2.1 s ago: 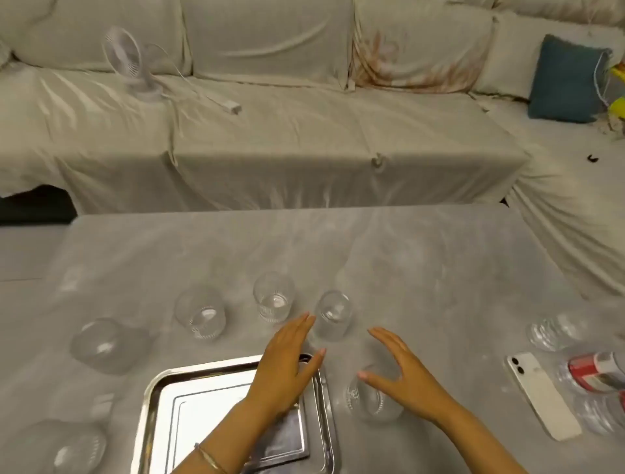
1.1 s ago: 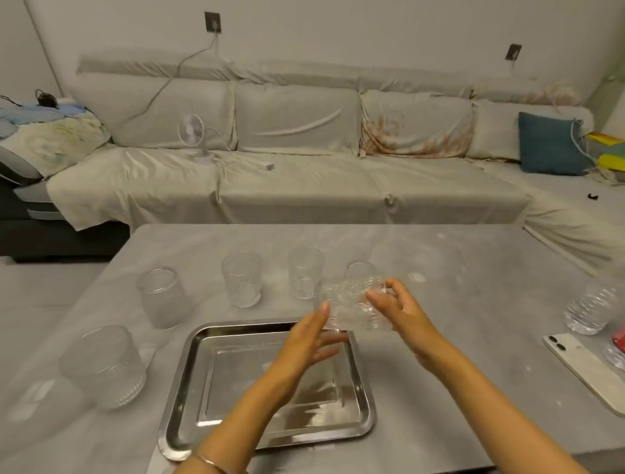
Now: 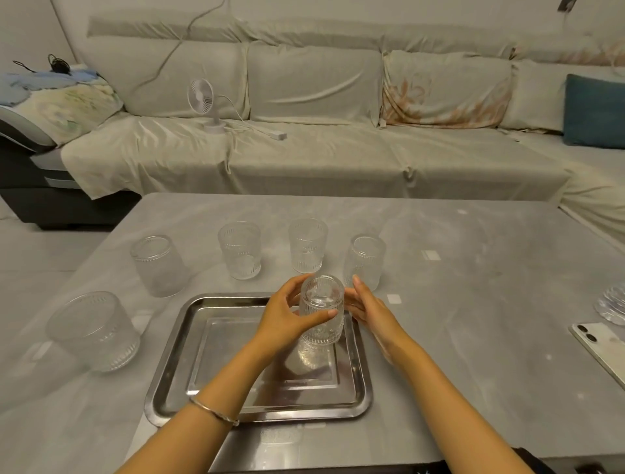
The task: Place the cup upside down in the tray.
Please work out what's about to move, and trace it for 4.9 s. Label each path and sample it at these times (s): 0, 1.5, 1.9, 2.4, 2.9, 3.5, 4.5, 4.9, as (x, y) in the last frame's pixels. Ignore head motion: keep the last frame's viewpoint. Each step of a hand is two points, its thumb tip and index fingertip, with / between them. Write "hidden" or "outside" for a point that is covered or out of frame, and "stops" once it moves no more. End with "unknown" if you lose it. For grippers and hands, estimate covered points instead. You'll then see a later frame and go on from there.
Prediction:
ribbed clear glass cup: (364, 260) (385, 264) (365, 323) (336, 350) (331, 358) stops
ribbed clear glass cup: (308, 244) (308, 244) (308, 244) (308, 244) (308, 244) (308, 244) (308, 244) (307, 203)
left hand: (337, 314)/(318, 273) (315, 279)/(313, 272) (296, 305)/(295, 292) (304, 320)/(303, 299) (320, 330)/(308, 299) (291, 290)/(286, 274) (320, 242)/(297, 220) (292, 197)/(283, 188)
right hand: (350, 278)/(326, 288) (380, 262)/(399, 236) (367, 340)/(381, 290) (329, 371)/(345, 315) (319, 377)/(336, 324) (346, 318)/(360, 280) (334, 230)/(323, 229) (333, 198)/(320, 198)

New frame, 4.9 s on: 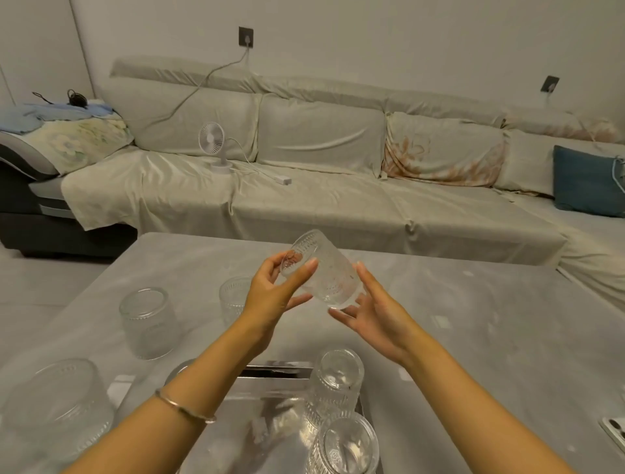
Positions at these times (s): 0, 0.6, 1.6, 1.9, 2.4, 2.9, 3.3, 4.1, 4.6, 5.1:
ribbed clear glass cup: (323, 269) (272, 330) (269, 383) (278, 389) (277, 394) (272, 397) stops
ribbed clear glass cup: (59, 408) (59, 408) (59, 408) (59, 408) (59, 408) (59, 408) (59, 408) (137, 366) (237, 378) (229, 390)
left hand: (313, 267)/(298, 250) (258, 324)/(289, 309) (291, 404)/(265, 348) (296, 412)/(273, 356) (294, 415)/(272, 359) (232, 378)/(215, 314) (112, 394)/(82, 332) (85, 362)/(120, 345) (208, 391)/(243, 369) (244, 446)/(229, 372)
right hand: (354, 268)/(335, 262) (298, 316)/(302, 236) (329, 371)/(334, 339) (328, 373)/(335, 339) (329, 375)/(336, 340) (291, 360)/(300, 321) (201, 374)/(212, 334) (152, 391)/(176, 338) (247, 363)/(246, 320) (326, 381)/(318, 357)

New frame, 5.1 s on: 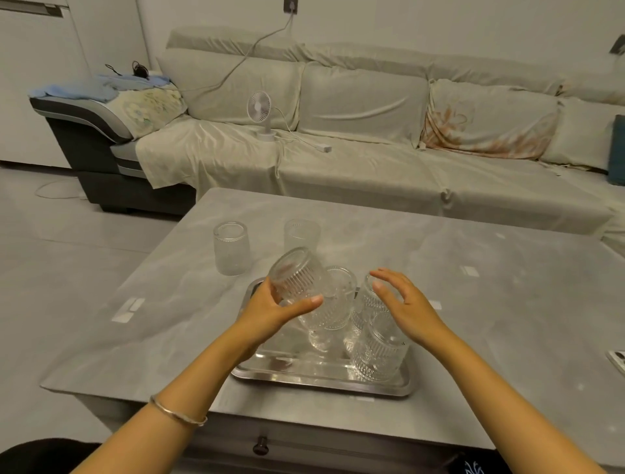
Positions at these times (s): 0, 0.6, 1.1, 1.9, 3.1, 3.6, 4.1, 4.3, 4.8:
ribbed clear glass cup: (304, 284) (324, 327) (331, 336) stops
ribbed clear glass cup: (302, 237) (302, 237) (302, 237) (302, 237) (313, 210) (274, 244) (275, 284) (281, 287) (286, 289)
left hand: (323, 306)/(304, 271) (340, 352)/(322, 300) (345, 357)/(329, 306) (302, 237)/(279, 219) (296, 205)/(303, 210) (271, 246)/(277, 236) (289, 297)/(270, 266) (295, 302)/(275, 270) (300, 305)/(280, 272)
right hand: (374, 284)/(367, 271) (374, 295)/(369, 277) (371, 297)/(369, 278) (343, 246)/(341, 235) (338, 191)/(322, 191) (317, 239)/(320, 225) (331, 283)/(330, 269) stops

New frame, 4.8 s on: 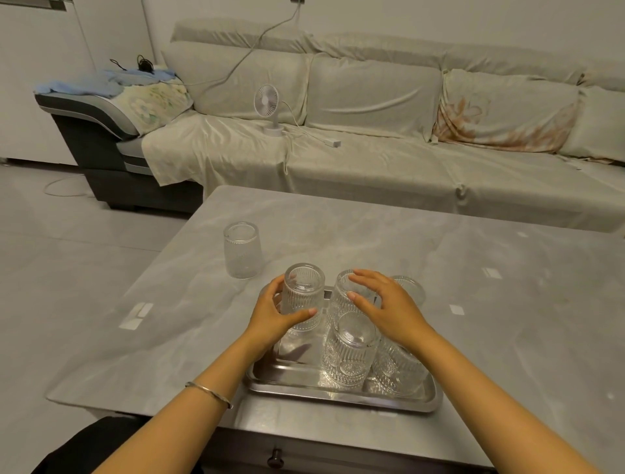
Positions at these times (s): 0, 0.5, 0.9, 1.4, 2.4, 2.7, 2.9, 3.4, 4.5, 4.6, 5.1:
ribbed clear glass cup: (242, 249) (242, 249) (242, 249) (242, 249) (279, 303) (284, 338) (288, 345) (292, 343) (300, 339) stops
left hand: (317, 313)/(294, 276) (279, 263)/(267, 243) (250, 247)/(221, 227) (257, 248)/(235, 231) (299, 320)/(280, 268) (306, 352)/(288, 296) (310, 358)/(291, 303) (315, 357)/(281, 291) (316, 373)/(287, 288) (315, 372)/(288, 286) (311, 368)/(282, 282)
right hand: (348, 293)/(346, 273) (347, 271)/(344, 254) (317, 260)/(309, 253) (313, 269)/(304, 261) (346, 285)/(345, 255) (348, 298)/(346, 268) (346, 299)/(345, 272) (348, 302)/(355, 266) (387, 386)/(421, 300) stops

